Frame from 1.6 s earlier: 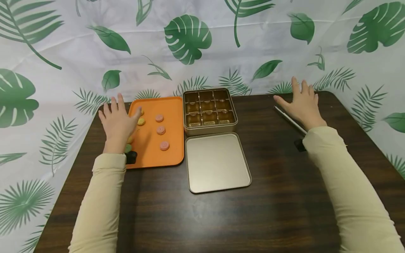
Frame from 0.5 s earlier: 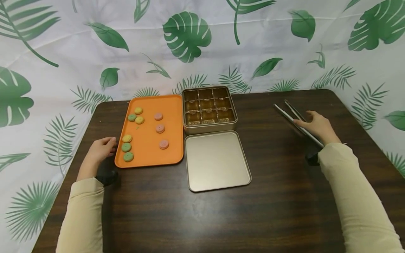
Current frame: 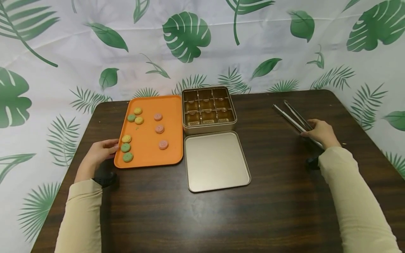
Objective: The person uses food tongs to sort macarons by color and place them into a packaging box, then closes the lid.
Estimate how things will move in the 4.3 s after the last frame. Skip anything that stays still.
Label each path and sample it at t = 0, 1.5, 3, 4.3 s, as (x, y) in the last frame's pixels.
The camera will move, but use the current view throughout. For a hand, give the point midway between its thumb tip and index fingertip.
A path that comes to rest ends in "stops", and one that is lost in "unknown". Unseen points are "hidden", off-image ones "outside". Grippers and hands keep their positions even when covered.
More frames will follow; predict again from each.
metal food tongs: (301, 124) (251, 102) (192, 141) (244, 101)
pink macaron: (163, 145) (163, 145) (164, 144) (220, 90)
right hand: (308, 127) (262, 108) (203, 143) (254, 105)

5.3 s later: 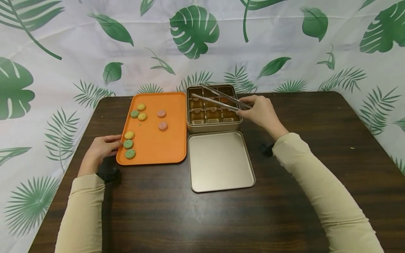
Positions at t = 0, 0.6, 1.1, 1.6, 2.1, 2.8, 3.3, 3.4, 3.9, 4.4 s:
metal food tongs: (229, 103) (191, 129) (191, 133) (192, 134) (202, 119) (253, 113) (256, 115) (256, 114) (235, 104) (203, 103)
pink macaron: (163, 126) (163, 126) (163, 126) (163, 130) (171, 110) (223, 98) (227, 101) (226, 107) stops
right hand: (241, 107) (201, 130) (198, 134) (199, 134) (211, 123) (262, 116) (265, 119) (265, 119) (245, 107) (212, 104)

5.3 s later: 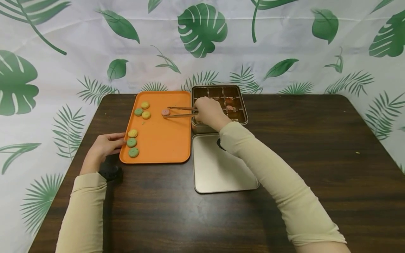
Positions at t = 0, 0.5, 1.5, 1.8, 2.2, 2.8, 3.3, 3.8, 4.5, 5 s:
metal food tongs: (189, 112) (189, 113) (230, 94) (252, 99) (264, 112) (271, 123) (269, 123) (264, 111) (215, 93) (182, 101)
pink macaron: (166, 112) (165, 112) (196, 80) (218, 84) (230, 99) (236, 112) (233, 120) stops
right hand: (197, 115) (196, 115) (240, 98) (263, 103) (275, 116) (283, 127) (283, 128) (275, 115) (226, 98) (193, 103)

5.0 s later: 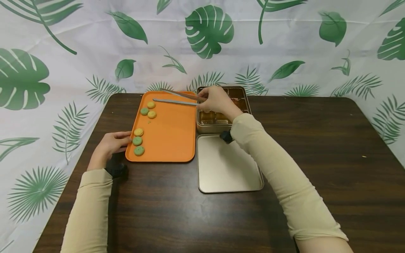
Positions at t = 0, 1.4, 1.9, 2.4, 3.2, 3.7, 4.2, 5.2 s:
metal food tongs: (188, 100) (177, 116) (179, 106) (208, 87) (250, 99) (249, 103) (248, 103) (229, 87)
yellow macaron: (152, 114) (152, 114) (152, 101) (178, 75) (223, 86) (223, 92) (222, 94) (219, 100)
right hand: (199, 103) (183, 115) (189, 108) (220, 91) (259, 103) (259, 106) (258, 107) (238, 89)

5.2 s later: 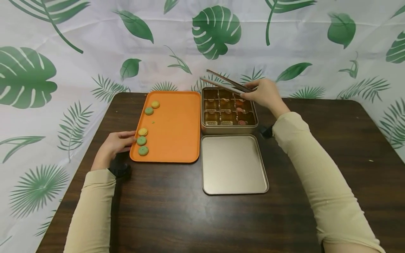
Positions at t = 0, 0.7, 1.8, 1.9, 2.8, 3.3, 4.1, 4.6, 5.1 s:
metal food tongs: (235, 88) (191, 92) (178, 107) (178, 107) (179, 101) (190, 88) (235, 95) (256, 109) (263, 119)
yellow macaron: (155, 105) (155, 105) (155, 105) (155, 105) (154, 94) (162, 76) (202, 78) (224, 93) (232, 103)
right hand: (244, 90) (202, 94) (184, 109) (183, 110) (185, 102) (200, 91) (246, 100) (267, 114) (273, 123)

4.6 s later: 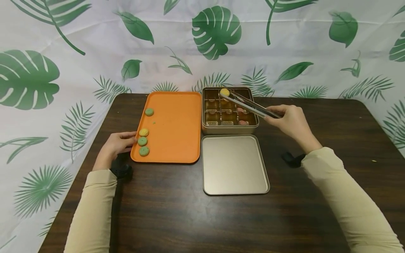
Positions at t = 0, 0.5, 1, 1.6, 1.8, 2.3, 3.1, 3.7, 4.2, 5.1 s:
metal food tongs: (257, 109) (264, 119) (262, 120) (253, 115) (240, 114) (204, 118) (180, 128) (173, 132) (174, 132) (198, 110)
yellow macaron: (225, 93) (232, 103) (231, 106) (229, 111) (229, 111) (229, 111) (229, 111) (229, 111) (229, 111) hidden
yellow macaron: (144, 132) (144, 132) (144, 132) (144, 132) (144, 132) (144, 132) (144, 132) (144, 132) (146, 131) (166, 103)
right hand: (267, 113) (274, 123) (272, 123) (262, 118) (250, 117) (215, 121) (190, 128) (182, 131) (182, 132) (209, 113)

